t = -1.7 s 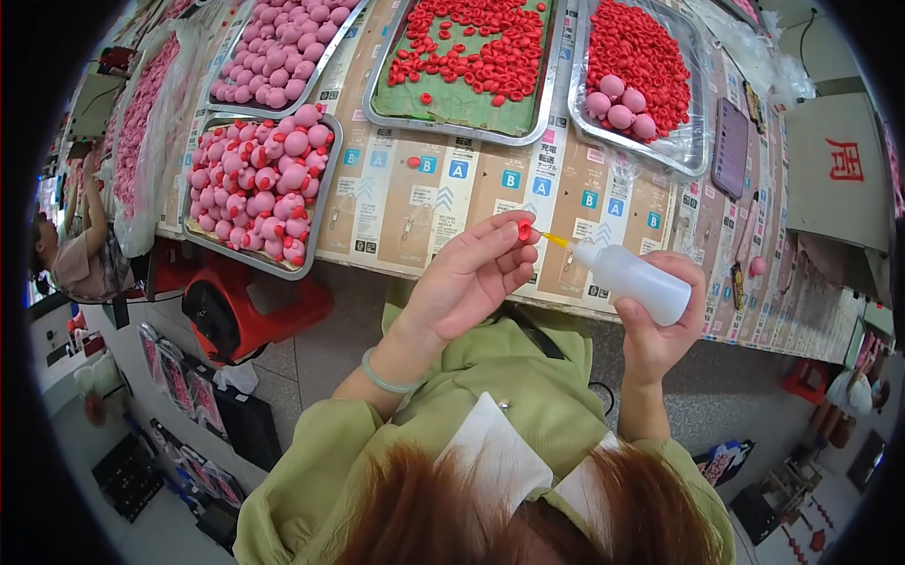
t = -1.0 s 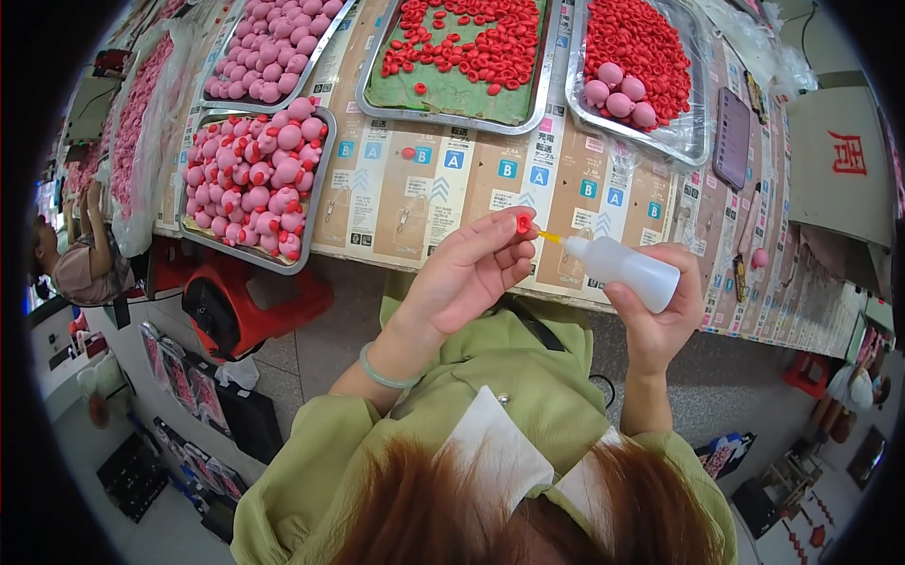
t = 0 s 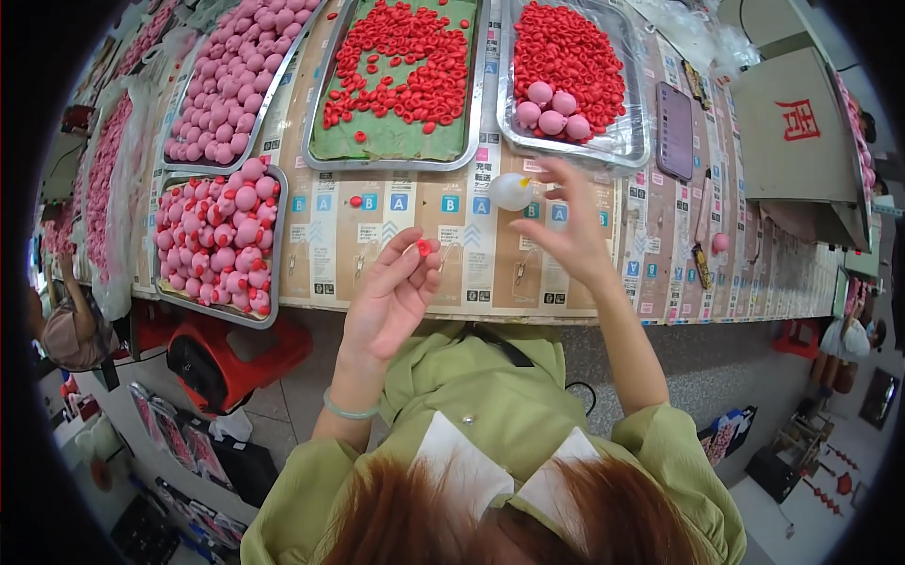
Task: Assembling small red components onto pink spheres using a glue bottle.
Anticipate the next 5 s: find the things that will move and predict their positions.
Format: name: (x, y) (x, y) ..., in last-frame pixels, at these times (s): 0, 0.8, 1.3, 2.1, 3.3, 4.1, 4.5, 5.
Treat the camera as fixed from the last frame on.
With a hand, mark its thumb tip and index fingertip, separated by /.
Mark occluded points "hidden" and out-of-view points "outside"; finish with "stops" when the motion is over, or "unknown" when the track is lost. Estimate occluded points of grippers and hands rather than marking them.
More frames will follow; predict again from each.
white glue bottle with yellow nozzle: (511, 191) (511, 191) (511, 191) (511, 191) (511, 191) (511, 192) (548, 204) (576, 225)
small red component: (423, 249) (493, 264) (496, 271) (499, 291) (575, 255) hidden hidden hidden
pink sphere: (577, 127) (530, 265) (516, 275) (515, 292) (559, 254) (575, 229) (582, 219) (582, 219)
small red component: (355, 201) (355, 201) (355, 201) (355, 201) (355, 201) (427, 224) (468, 161) (468, 161)
left hand: (410, 254)/(420, 233) (482, 272)/(493, 251) (486, 283)/(493, 258) (486, 279)/(530, 277) (424, 237)/(418, 217) (409, 231)/(416, 216) (418, 215)/(419, 201) (479, 210)/(474, 183)
right hand: (529, 205)/(546, 163) (530, 282)/(534, 239) (509, 296)/(520, 257) (508, 312)/(519, 276) (559, 267)/(567, 240) (516, 206)/(529, 173) (548, 219)/(566, 191) (568, 244)/(586, 210)

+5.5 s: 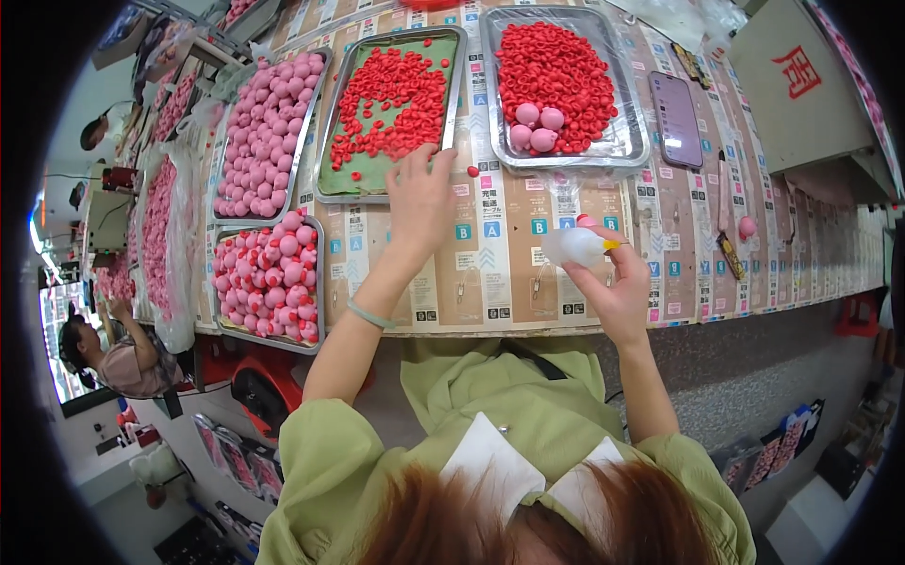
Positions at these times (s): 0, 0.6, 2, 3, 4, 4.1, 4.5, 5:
white glue bottle with yellow nozzle: (574, 247) (536, 276) (510, 266) (511, 273) (492, 208) stops
small red component: (583, 220) (583, 220) (583, 220) (583, 220) (583, 220) (580, 222) (566, 230) (517, 258)
pink sphere: (588, 225) (588, 225) (588, 225) (588, 225) (588, 225) (583, 228) (560, 244) (509, 275)
small red component: (472, 171) hidden (436, 263) (442, 267) (440, 268) (442, 269) (485, 269) (484, 275)
left hand: (453, 187)/(455, 155) (466, 202)/(466, 197) (430, 267)/(437, 252) (431, 272)/(451, 256) (434, 278)/(441, 256) (438, 279)/(445, 256) (480, 279)/(488, 258) (487, 288)/(489, 266)
right hand: (571, 268)/(585, 229) (538, 292)/(547, 263) (513, 288)/(523, 253) (509, 294)/(532, 254) (497, 222)/(519, 186) (526, 228)/(549, 186) (576, 245)/(565, 216) (515, 289)/(515, 248)

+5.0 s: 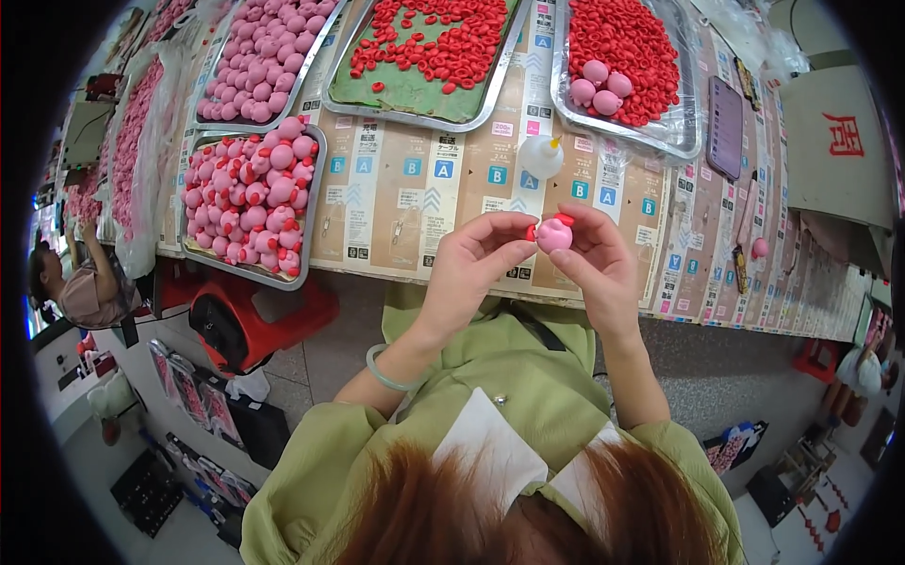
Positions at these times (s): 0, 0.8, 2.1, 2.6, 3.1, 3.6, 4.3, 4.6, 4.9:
small red component: (564, 219) (570, 225) (574, 255) (566, 243) hidden hidden hidden hidden hidden
pink sphere: (554, 236) (558, 242) (557, 266) (546, 250) (542, 247) (211, 193) hidden hidden hidden
small red component: (532, 232) (535, 238) (540, 273) (548, 273) (547, 271) hidden hidden hidden hidden
left hand: (527, 246)/(531, 221) (525, 246)/(540, 228) (532, 257)/(572, 253) (557, 281)/(550, 226) (557, 282)/(544, 223) (225, 190)/(203, 186) (187, 162)/(180, 158) (371, 97)/(368, 92) (398, 104)/(394, 99)
right hand: (558, 253)/(563, 208) (559, 257)/(566, 213) (546, 294)/(558, 237) (547, 272)/(563, 225) (541, 273)/(547, 223) (580, 245)/(584, 210) (611, 236)/(622, 211) (593, 203)/(623, 167) (562, 204)/(598, 159)

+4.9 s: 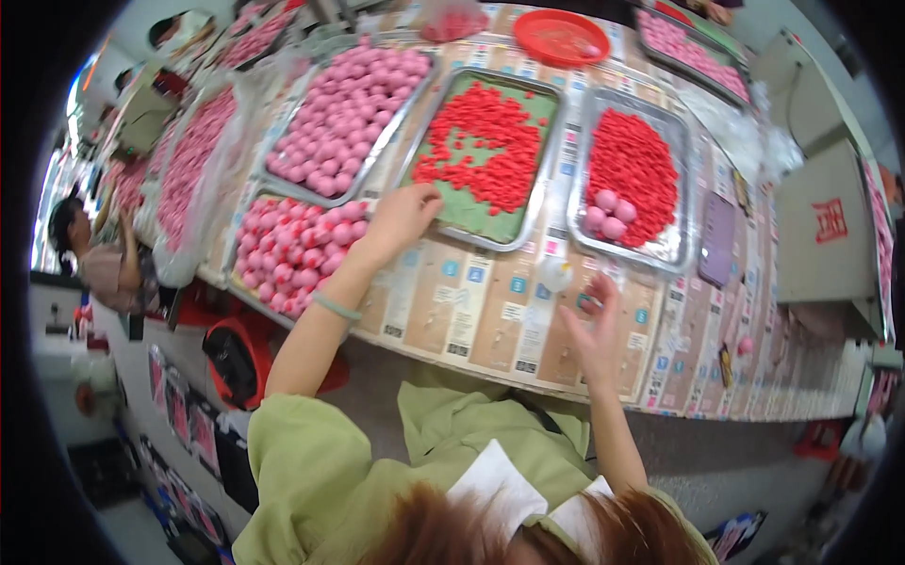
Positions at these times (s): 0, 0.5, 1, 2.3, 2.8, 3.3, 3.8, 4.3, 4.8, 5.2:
white glue bottle with yellow nozzle: (554, 274) (554, 274) (554, 274) (554, 274) (554, 274) (554, 274) (554, 274) (554, 274) (569, 294) (583, 336)
small red component: hidden hidden hidden (442, 288) (431, 293) (409, 293) (407, 290) (435, 296) (490, 307) (491, 311)
handful of small red components: hidden hidden hidden (669, 185) (637, 145) (447, 265) (439, 269) (461, 274) stops
left hand: (445, 211)/(442, 205) (471, 201)/(469, 192) (472, 202)/(467, 195) (429, 283)/(434, 282) (417, 289)/(422, 287) (397, 294)/(400, 291) (399, 296)/(402, 287) (423, 293)/(438, 285) (471, 305)/(489, 292) (474, 313)/(489, 303)
right hand: (569, 312)/(601, 276) (550, 294)/(572, 260) (556, 297)/(576, 267) (674, 148)/(668, 152) (632, 101)/(617, 107) (449, 274)/(449, 264) (449, 281)/(447, 262) (524, 312)/(551, 286) (558, 296)/(571, 260) (563, 356)/(593, 314)

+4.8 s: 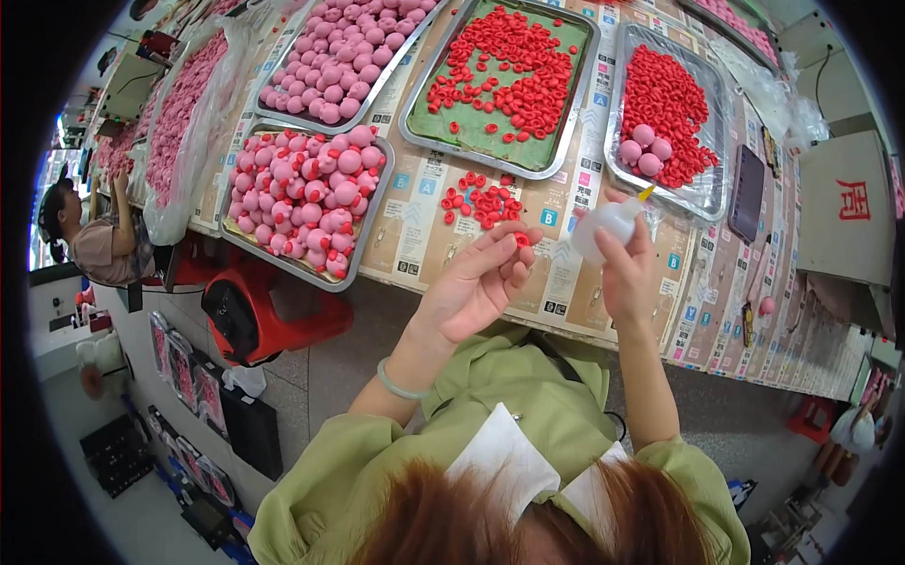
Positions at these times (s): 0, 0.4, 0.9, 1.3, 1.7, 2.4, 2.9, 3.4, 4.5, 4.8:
white glue bottle with yellow nozzle: (607, 229) (631, 275) (618, 285) (613, 288) (633, 250) (587, 209) stops
small red component: (520, 240) (522, 244) (521, 248) (520, 248) (504, 241) (528, 244) (567, 264) (567, 277) (572, 290) (578, 290)
pink sphere: (649, 164) (649, 164) (649, 164) (649, 164) (649, 164) (647, 163) (605, 275) (583, 285) (584, 294) (589, 295)
left hand: (500, 238)/(519, 223) (504, 246)/(520, 236) (504, 247)/(523, 241) (501, 246)/(523, 238) (488, 242)/(508, 228) (510, 251)/(524, 230) (552, 274)/(565, 251) (558, 288)/(567, 264) (555, 278)/(597, 293) (566, 290)/(600, 290)
right hand: (594, 230)/(607, 193) (606, 297)/(638, 253) (593, 305)/(635, 272) (590, 307)/(631, 274) (619, 263)/(646, 238) (646, 168)/(667, 149) (606, 293)/(619, 248) (576, 307)/(589, 268) (577, 315)/(587, 278) (585, 317)/(592, 279)

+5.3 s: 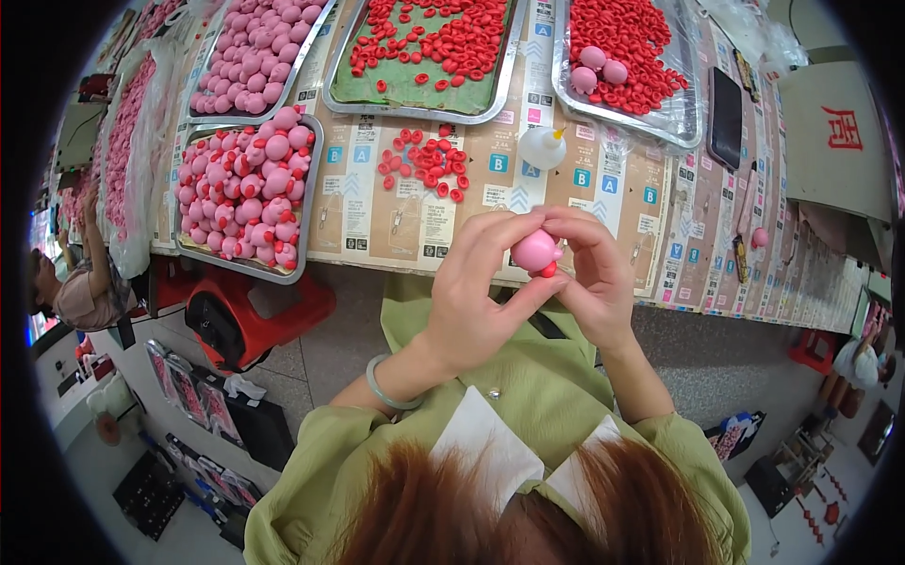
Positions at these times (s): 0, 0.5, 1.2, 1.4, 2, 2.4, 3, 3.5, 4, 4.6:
white glue bottle with yellow nozzle: (540, 147) (540, 147) (543, 205) (565, 215) (593, 225) (593, 234) (587, 235) (564, 135) (541, 130) (541, 130)
small red component: (547, 268) (573, 197) (571, 190) (570, 188) (567, 180) (567, 180) (567, 180) (567, 180) (571, 180) (549, 191)
pink sphere: (533, 250) (578, 207) (577, 201) (576, 199) (575, 191) (575, 191) (575, 191) (575, 191) (578, 192) (544, 210)
small red component: hidden hidden (486, 196) (473, 198) (472, 196) (481, 202) (476, 201) (470, 201) (490, 200) (520, 211)
left hand: (555, 281)/(541, 216) (459, 203)/(451, 188) (470, 192)/(479, 185) (459, 190)/(475, 188) (454, 199)/(469, 178) (459, 204)/(480, 187) (457, 203)/(475, 186) (451, 207)/(467, 183) (475, 210)/(488, 187) (515, 225)/(519, 200)
right hand: (542, 274)/(548, 231) (575, 213)/(587, 188) (542, 224)/(541, 178) (562, 229)/(558, 178) (580, 244)/(611, 202) (570, 253)/(612, 213) (565, 252)/(603, 219) (562, 154)/(585, 122) (571, 203)/(585, 169) (555, 226)/(550, 177)

